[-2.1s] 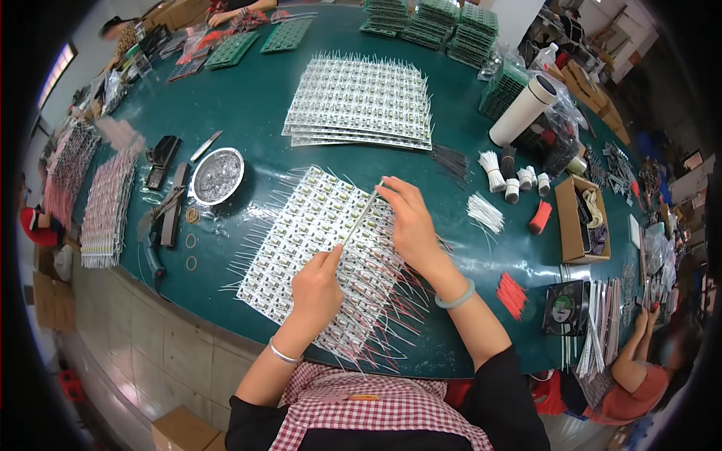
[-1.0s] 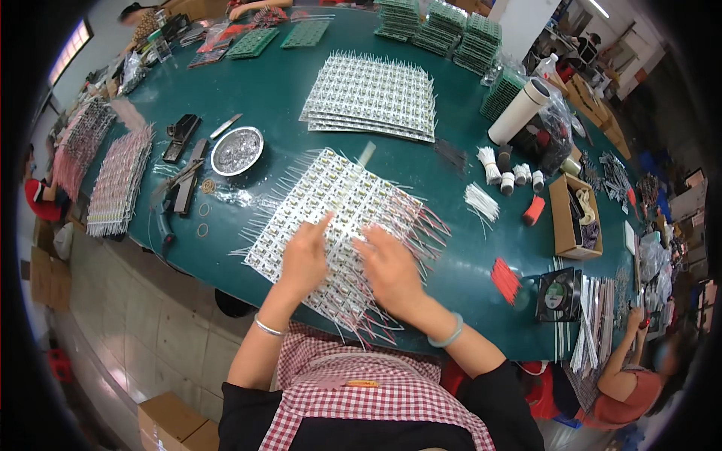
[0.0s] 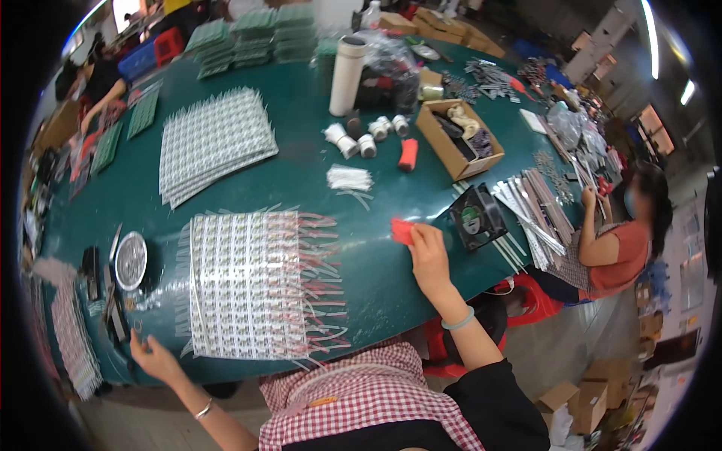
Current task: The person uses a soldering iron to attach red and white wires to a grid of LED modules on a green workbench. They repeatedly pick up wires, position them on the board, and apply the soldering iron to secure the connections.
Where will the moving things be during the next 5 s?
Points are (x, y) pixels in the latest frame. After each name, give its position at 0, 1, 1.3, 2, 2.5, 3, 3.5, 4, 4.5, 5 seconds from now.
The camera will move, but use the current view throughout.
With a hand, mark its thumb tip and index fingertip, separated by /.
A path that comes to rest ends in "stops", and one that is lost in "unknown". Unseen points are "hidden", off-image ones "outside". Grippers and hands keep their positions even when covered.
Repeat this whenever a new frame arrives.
teal soldering gun: (122, 321) (105, 345) (103, 388) hidden (172, 252) (208, 258) (216, 257) (221, 258) (211, 273) (216, 272)
small bunch of red wires: (402, 231) (404, 232) (408, 226) (342, 225) (259, 219) (256, 225) (256, 226) (257, 225) (254, 227) (256, 236)
left hand: (147, 338)/(131, 330) (120, 355)/(114, 356) (97, 392)/(92, 377) unknown
right hand: (412, 245)/(412, 229) (414, 231)/(412, 227) (414, 220)/(408, 215) (372, 236)/(365, 232) (278, 221)/(262, 215) (274, 231)/(259, 218) (272, 233)/(259, 218) (273, 233)/(260, 219) (267, 234)/(257, 218) (271, 243)/(258, 228)

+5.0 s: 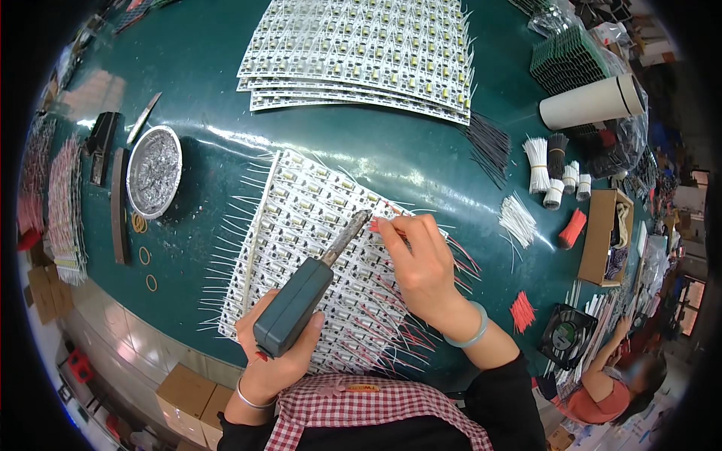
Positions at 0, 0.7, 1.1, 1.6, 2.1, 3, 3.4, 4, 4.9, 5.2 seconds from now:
teal soldering gun: (303, 291) (303, 294) (293, 301) (305, 307) (302, 308) (294, 321) (300, 320) (288, 326) (294, 333) (295, 334)
small bunch of red wires: (375, 225) (374, 226) (374, 237) (367, 241) (368, 240) (361, 257) (360, 254) (359, 255) (353, 271) (353, 270)
left hand: (319, 316)/(307, 297) (319, 319)/(307, 303) (311, 324)/(297, 304) (315, 330)/(303, 318) (315, 331)/(303, 319) (307, 345)/(295, 329) (309, 341)/(297, 332) (304, 349)/(291, 330) (303, 353)/(291, 343) (302, 355)/(291, 344)
right hand: (390, 246)/(386, 221) (390, 248)/(386, 222) (388, 256)/(386, 232) (385, 263)/(379, 238) (381, 258)/(379, 236) (379, 276)/(371, 251) (378, 275)/(370, 250) (377, 276)/(369, 252) (373, 288)/(362, 266) (373, 288)/(362, 266)

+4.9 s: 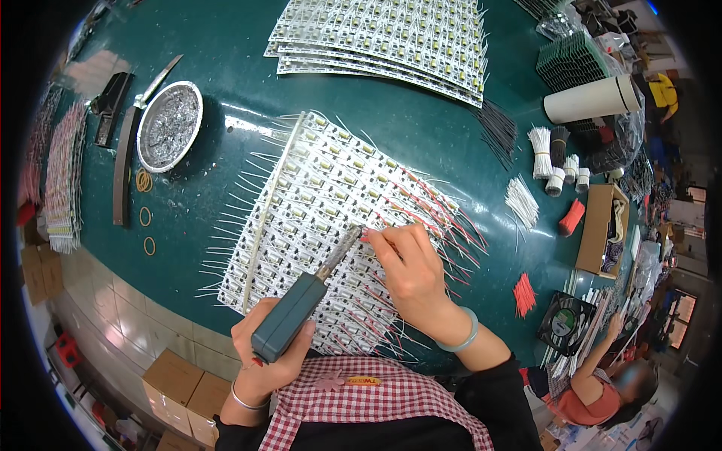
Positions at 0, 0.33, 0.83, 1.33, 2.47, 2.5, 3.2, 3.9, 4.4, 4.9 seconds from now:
teal soldering gun: (300, 301) (302, 302) (289, 309) (294, 315) (282, 324) (281, 325) (280, 329) (288, 326) stops
small bunch of red wires: (365, 238) (366, 237) (366, 243) (359, 251) (361, 271) (363, 272) (352, 267) stops
left hand: (309, 323)/(297, 311) (308, 325)/(296, 312) (301, 333)/(290, 314) (304, 335)/(291, 322) (293, 345)/(281, 328) (293, 345)/(281, 328) (291, 349)/(279, 332) stops
right hand: (383, 258)/(376, 233) (383, 258)/(376, 233) (382, 261)/(377, 237) (376, 271)/(369, 247) (380, 286)/(374, 264) (382, 288)/(376, 266) (371, 282)/(362, 262) (376, 273)/(359, 260) stops

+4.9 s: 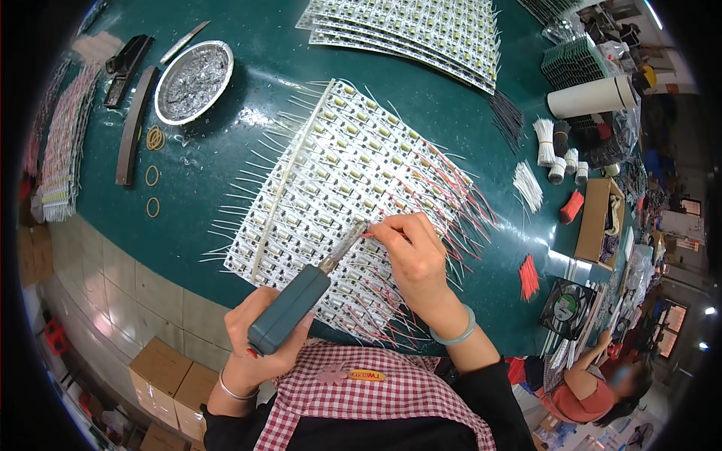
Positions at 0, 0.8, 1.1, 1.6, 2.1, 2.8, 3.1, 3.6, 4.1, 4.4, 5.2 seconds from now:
teal soldering gun: (300, 293) (289, 306) (293, 305) (286, 307) (278, 313) (286, 315) (281, 314) (268, 319) (270, 323) stops
small bunch of red wires: (368, 235) (362, 247) (362, 245) (361, 245) (357, 259) (353, 257) (352, 257) (353, 258) (346, 265) stops
left hand: (304, 316)/(295, 305) (297, 327)/(287, 310) (301, 326)/(291, 313) (298, 327)/(287, 315) (290, 334)/(280, 317) (294, 333)/(281, 324) (291, 335)/(279, 324) (281, 341)/(270, 320) (280, 345)/(269, 326) stops
right hand: (390, 243)/(378, 227) (382, 261)/(371, 243) (382, 260)/(373, 240) (379, 259)/(373, 241) (373, 269)/(371, 254) (369, 270)/(365, 252) (370, 272)/(364, 251) (370, 273)/(365, 254) (367, 286)/(353, 265) stops

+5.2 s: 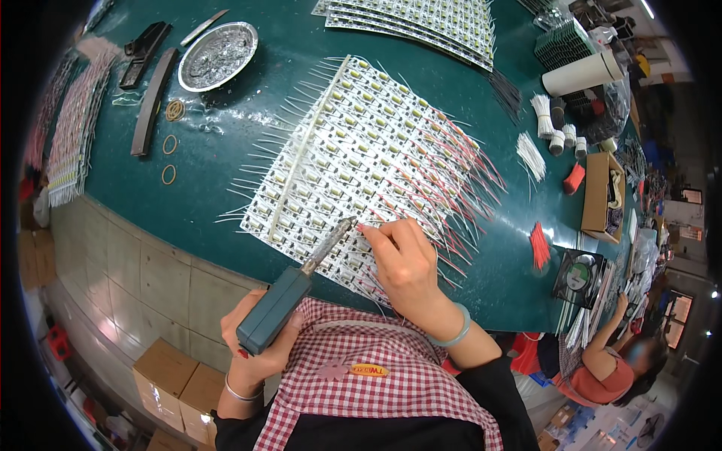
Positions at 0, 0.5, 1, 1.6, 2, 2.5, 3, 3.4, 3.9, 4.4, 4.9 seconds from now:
teal soldering gun: (285, 294) (293, 292) (271, 285) (247, 280) (270, 296) (283, 300) (271, 302) (265, 308) (276, 313) (272, 316) (265, 322)
small bunch of red wires: (360, 228) (361, 227) (361, 226) (369, 245) (354, 242) (354, 240) (354, 239) (350, 253) (346, 253) (345, 253) (346, 259)
left hand: (297, 315)/(285, 297) (301, 313)/(290, 298) (288, 316)/(275, 294) (263, 322)/(252, 279) (285, 327)/(274, 309) (292, 324)/(282, 310) (285, 326)/(275, 312) (280, 332)/(272, 317) (281, 338)/(276, 326) (282, 339)/(275, 328) (279, 344)/(269, 330)
right hand: (379, 248)/(369, 226) (378, 246)/(369, 226) (376, 245)/(369, 227) (388, 261)/(377, 245) (372, 259)/(359, 242) (372, 259)/(361, 242) (371, 258)/(361, 241) (366, 266)/(358, 254) (360, 268)/(354, 255) stops

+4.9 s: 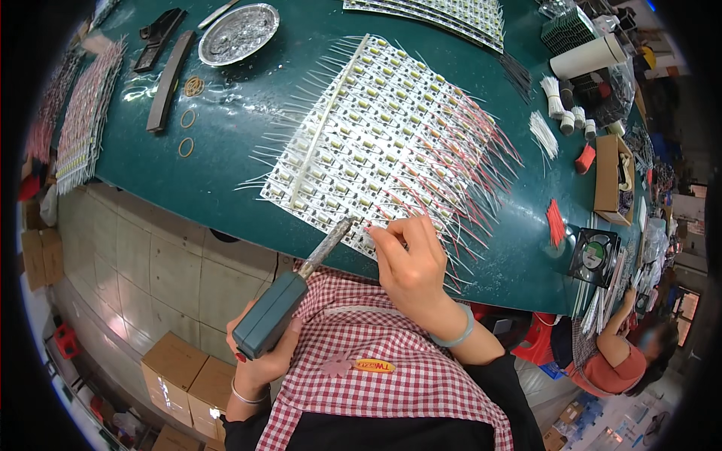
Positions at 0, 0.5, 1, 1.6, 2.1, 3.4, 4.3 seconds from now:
teal soldering gun: (282, 299) (285, 301) (288, 301) (261, 300) (233, 252) hidden (247, 73)
small bunch of red wires: (369, 229) (362, 239) (360, 238) (359, 238) (532, 181) hidden hidden
small bunch of white wires: hidden hidden hidden hidden hidden (527, 124) (513, 93)
left hand: (296, 322)/(285, 307) (295, 325)/(288, 312) (295, 325)/(289, 314) (283, 324)/(270, 300) (254, 281)/(236, 253) (89, 154)/(91, 131) (278, 112)/(252, 78)
right hand: (380, 241)/(376, 229) (372, 250)/(367, 240) (372, 251)/(367, 239) (369, 249)/(365, 240) (534, 187)/(536, 185) (533, 135)/(534, 130) (514, 126)/(512, 120)

